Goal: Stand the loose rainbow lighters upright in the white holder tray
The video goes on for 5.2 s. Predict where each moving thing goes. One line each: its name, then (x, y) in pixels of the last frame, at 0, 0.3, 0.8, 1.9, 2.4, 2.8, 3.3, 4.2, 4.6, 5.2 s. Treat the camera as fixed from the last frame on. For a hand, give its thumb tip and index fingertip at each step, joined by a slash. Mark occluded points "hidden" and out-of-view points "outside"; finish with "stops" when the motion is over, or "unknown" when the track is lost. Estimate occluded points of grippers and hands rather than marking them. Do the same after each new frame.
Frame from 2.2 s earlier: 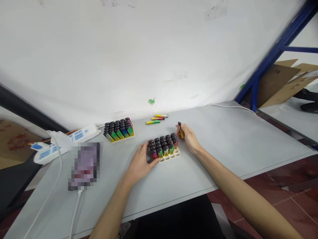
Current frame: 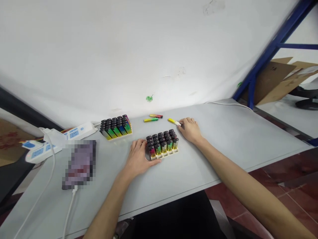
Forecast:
white and yellow lighter: (174, 122) (185, 120) (188, 123) (193, 123) (184, 134) (164, 147) (162, 145) (159, 147) stops
red and yellow lighter: (156, 116) (156, 116) (156, 116) (156, 116) (156, 116) (156, 116) (156, 116) (156, 116) (165, 115) (181, 123)
left hand: (159, 159)/(151, 145) (161, 156)/(156, 140) (167, 150)/(160, 135) (167, 151)/(159, 136) (166, 152)/(160, 139) (167, 153)/(160, 143) (167, 149)/(159, 141) (163, 155)/(158, 140) (163, 157)/(158, 140) (165, 157)/(160, 134)
right hand: (178, 125)/(179, 123) (183, 120)/(186, 120) (186, 114)/(186, 117) (193, 114)/(192, 124) (181, 131)/(183, 128) (161, 149)/(163, 143) (160, 146)/(164, 145) (169, 117)/(166, 115) (167, 118)/(169, 117) (180, 117)/(179, 120)

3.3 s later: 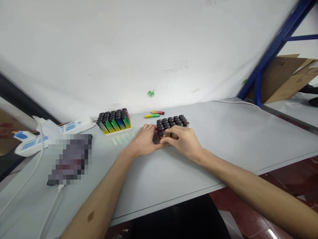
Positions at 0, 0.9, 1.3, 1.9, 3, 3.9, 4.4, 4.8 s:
red and yellow lighter: (158, 112) (158, 112) (167, 112) (185, 117) (188, 118) (175, 130) (165, 140) (166, 139)
left hand: (169, 144)/(160, 137) (164, 151)/(159, 136) (164, 152)/(159, 136) (167, 153)/(162, 129) (167, 152)/(162, 129) (170, 153)/(160, 119) (171, 149)/(161, 122) (170, 146)/(161, 123)
right hand: (161, 139)/(165, 139) (171, 113)/(168, 111) (170, 115)/(171, 114) (183, 110)/(182, 114) (187, 109)/(189, 121) (176, 131)/(179, 125) (166, 143)/(167, 134) (176, 112)/(176, 117)

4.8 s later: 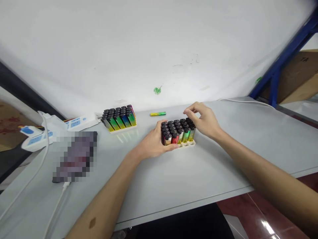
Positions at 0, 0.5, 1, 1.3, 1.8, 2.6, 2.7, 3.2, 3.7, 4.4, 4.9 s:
green and yellow lighter: (158, 114) (160, 113) (199, 115) (203, 117) (202, 118) (202, 116) (207, 113) (184, 136) (182, 139) stops
right hand: (185, 110)/(185, 115) (166, 117)/(164, 113) (195, 111)/(198, 112) (202, 106)/(202, 118) (202, 107)/(203, 121) (201, 108)/(200, 113) (207, 106)/(206, 111) (185, 138)/(187, 130) (183, 135)/(183, 133) (185, 124)/(181, 118) (185, 124)/(181, 118)

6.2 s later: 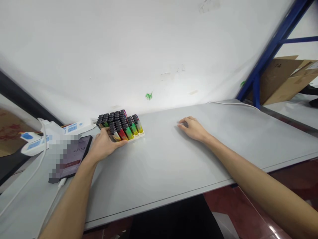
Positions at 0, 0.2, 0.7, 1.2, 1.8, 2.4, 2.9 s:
left hand: (127, 140)/(113, 131) (128, 138)/(113, 131) (129, 138)/(120, 148) (128, 138)/(121, 148) (128, 138)/(120, 143) (127, 134)/(117, 137) (127, 135)/(115, 136)
right hand: (179, 125)/(179, 124) (179, 125)/(180, 124) (183, 124)/(186, 122) stops

